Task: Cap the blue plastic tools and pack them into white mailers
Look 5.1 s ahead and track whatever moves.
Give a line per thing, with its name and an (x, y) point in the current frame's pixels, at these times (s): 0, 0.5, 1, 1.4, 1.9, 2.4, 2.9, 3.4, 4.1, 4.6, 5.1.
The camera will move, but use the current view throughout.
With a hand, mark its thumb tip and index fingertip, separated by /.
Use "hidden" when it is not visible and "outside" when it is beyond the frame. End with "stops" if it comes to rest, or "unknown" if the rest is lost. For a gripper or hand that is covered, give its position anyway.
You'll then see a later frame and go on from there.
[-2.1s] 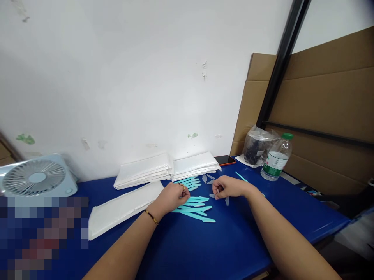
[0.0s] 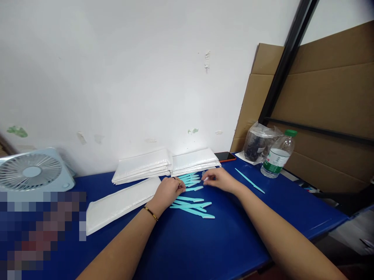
left hand: (184, 189)/(185, 191) (185, 198)/(186, 199) (183, 193)/(183, 198) (182, 189)/(184, 193) (191, 203)/(190, 205) (192, 205)/(190, 204) (190, 198)/(191, 197) (189, 196)/(191, 197) (187, 196)/(190, 196) (194, 205)/(193, 201) (192, 201)/(191, 200)
right hand: (206, 183)/(204, 181) (214, 181)/(211, 180) (211, 191)/(210, 190) (201, 186)/(200, 187) (210, 180)/(208, 182) (215, 187)/(214, 186) (210, 191)/(208, 191) (204, 175)/(203, 175) (204, 192)/(204, 192) (214, 179)/(212, 177) (214, 195)/(213, 193)

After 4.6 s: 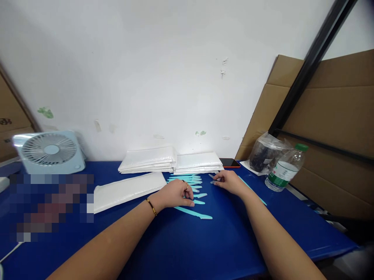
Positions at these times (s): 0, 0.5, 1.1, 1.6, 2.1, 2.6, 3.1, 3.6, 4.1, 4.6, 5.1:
bunch of blue plastic tools: (188, 180) (188, 180) (188, 180) (188, 180) (188, 180) (188, 180) (188, 180) (194, 185) (195, 186) (197, 193) (186, 200)
blue plastic tool: (193, 212) (193, 212) (193, 212) (196, 209) (197, 195) (194, 179) hidden hidden hidden hidden hidden
left hand: (194, 204)/(192, 199) (192, 200)/(191, 199) (192, 195)/(190, 194) (193, 210)/(193, 209) (194, 197)/(195, 198) (194, 181)/(192, 183) (192, 190)/(189, 181) (192, 193)/(188, 179) (192, 193)/(188, 178) (190, 196)/(190, 190) (198, 189)/(197, 189)
right hand: (216, 182)/(214, 180) (214, 197)/(213, 195) (207, 184)/(204, 185) (217, 183)/(210, 177) (216, 187)/(214, 183) (213, 169)/(212, 171) (200, 187)/(201, 186) (197, 198)/(199, 169) (196, 199)/(192, 175) (203, 197)/(198, 191) (186, 175)/(184, 178)

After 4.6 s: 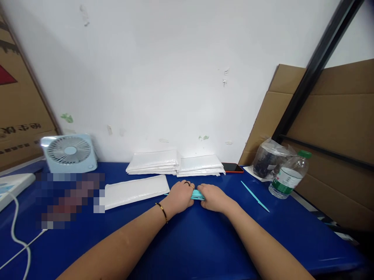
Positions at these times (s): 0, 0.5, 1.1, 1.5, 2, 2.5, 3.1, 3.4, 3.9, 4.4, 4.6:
white padded mailer: (137, 191) (137, 191) (137, 191) (137, 191) (143, 205) (155, 223) (165, 209) (167, 221) (168, 216) (179, 193) (183, 197)
bunch of blue plastic tools: (197, 194) (184, 197) (194, 239) hidden (260, 272) (214, 226) (227, 222) (231, 223) (214, 230) hidden hidden
left hand: (192, 199)/(192, 193) (200, 192)/(199, 192) (190, 214)/(188, 207) (201, 219)/(199, 221) (166, 232)/(167, 200) (170, 230)/(159, 190) (176, 211)/(178, 199) (176, 242)/(180, 192) (174, 230)/(184, 196) (188, 207)/(189, 182) (195, 198)/(190, 173)
right hand: (204, 200)/(199, 195) (188, 178)/(186, 181) (205, 214)/(202, 210) (189, 253)/(198, 257) (218, 208)/(225, 214) (212, 208)/(219, 210) (225, 209)/(230, 212) (232, 211)/(236, 214) (222, 212)/(221, 209) (216, 195)/(196, 181) (212, 177)/(188, 165)

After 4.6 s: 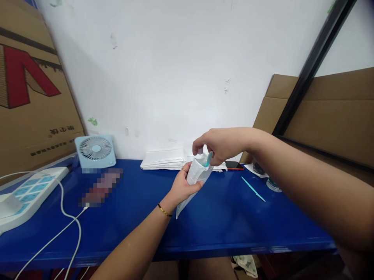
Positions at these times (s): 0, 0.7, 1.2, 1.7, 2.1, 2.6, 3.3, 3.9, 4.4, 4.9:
white padded mailer: (192, 184) (199, 193) (201, 206) (220, 156) (205, 157) stops
white padded mailer: (163, 156) (163, 156) (163, 156) (163, 156) (163, 156) (164, 156) (175, 167) (188, 158) (167, 153) (185, 158)
bunch of blue plastic tools: hidden hidden hidden hidden hidden hidden hidden hidden (205, 178) (199, 184)
left hand: (203, 182)/(199, 164) (198, 188)/(203, 173) (185, 221)/(198, 203) (180, 176)/(181, 171) (172, 172)/(171, 170) (168, 168)/(172, 170) (161, 154)/(157, 150) (192, 151)/(181, 141) (169, 145)/(158, 136) (189, 167)/(190, 148)
right hand: (216, 164)/(198, 156) (242, 210)/(214, 166) (234, 228)/(215, 202) (236, 153)/(235, 153) (217, 150)/(221, 149) (183, 154)/(179, 153) (201, 170)/(193, 167) (200, 174)/(201, 174) (214, 166)/(214, 173) (204, 172)/(205, 176)

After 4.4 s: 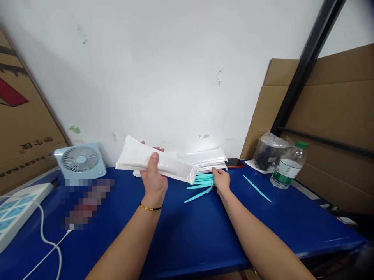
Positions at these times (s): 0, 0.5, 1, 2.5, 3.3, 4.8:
white padded mailer: (157, 160) (178, 164) (156, 183) stops
bunch of blue plastic tools: (204, 181) (197, 188) (194, 201) (202, 211) stops
left hand: (156, 154)/(143, 143) (183, 175)/(183, 153) (178, 188)/(179, 176) (193, 191)/(192, 189) (188, 187)/(188, 188) (195, 186)/(196, 188)
right hand: (213, 168)/(213, 175) (202, 175)/(204, 178) (197, 189)/(200, 192) (218, 197)/(217, 195) (216, 192)/(214, 191) (221, 184)/(222, 183)

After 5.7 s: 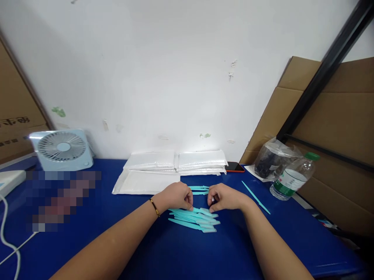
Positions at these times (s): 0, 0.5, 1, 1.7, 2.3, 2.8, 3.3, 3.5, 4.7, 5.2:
left hand: (193, 209)/(191, 206) (197, 206)/(191, 203) (192, 194)/(191, 193) (194, 195)/(190, 196) (195, 206)/(192, 204) (198, 208)/(195, 203) (196, 199)/(193, 199) (192, 195)/(190, 193) (194, 213)/(190, 208) (197, 217)/(194, 207)
right hand: (211, 210)/(210, 206) (217, 200)/(216, 199) (222, 192)/(221, 192) (210, 199)/(211, 199) (211, 210)/(211, 206) (216, 201)/(214, 201) (213, 207)/(212, 203) (218, 199)/(217, 196) (210, 207)/(209, 201) (218, 194)/(216, 194)

